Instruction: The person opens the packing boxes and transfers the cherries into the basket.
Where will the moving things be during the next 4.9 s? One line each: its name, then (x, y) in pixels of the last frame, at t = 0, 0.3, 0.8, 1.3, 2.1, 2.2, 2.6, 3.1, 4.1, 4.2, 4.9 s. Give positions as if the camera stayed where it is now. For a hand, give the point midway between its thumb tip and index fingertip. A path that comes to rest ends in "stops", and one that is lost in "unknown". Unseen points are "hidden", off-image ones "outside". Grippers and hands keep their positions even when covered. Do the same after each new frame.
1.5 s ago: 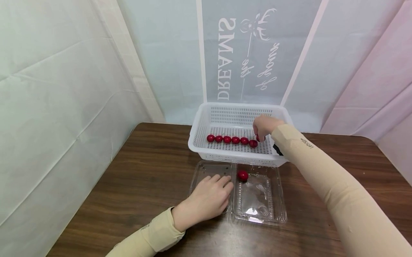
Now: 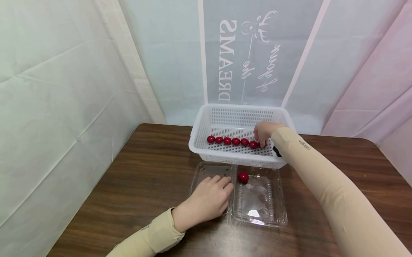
right hand: (264, 144) (263, 140) (261, 133) (263, 132) (268, 140) (268, 142) (265, 154) (263, 166) (255, 176) (254, 177) (251, 180)

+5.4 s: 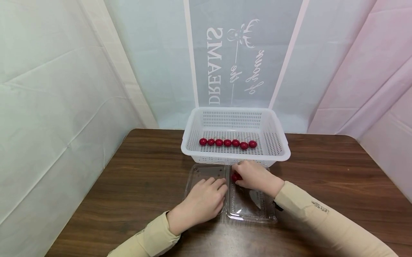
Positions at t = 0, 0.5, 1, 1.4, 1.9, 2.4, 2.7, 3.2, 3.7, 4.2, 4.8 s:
red cherry: (236, 177) (237, 178) (238, 179) (239, 179) (243, 180) (247, 177) (250, 173) (255, 160) (254, 148) (251, 141) (247, 136)
right hand: (240, 180) (241, 181) (241, 182) (243, 183) (247, 184) (251, 182) (254, 177) (258, 164) (258, 152) (256, 144) (250, 139)

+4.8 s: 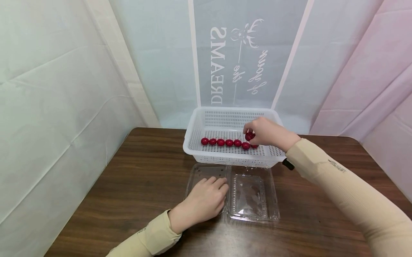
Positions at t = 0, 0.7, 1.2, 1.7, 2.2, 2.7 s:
red cherry: (250, 136) (247, 133) (249, 134) (250, 136) (255, 140) (260, 144)
right hand: (253, 139) (252, 135) (255, 137) (257, 137) (262, 139) (267, 143)

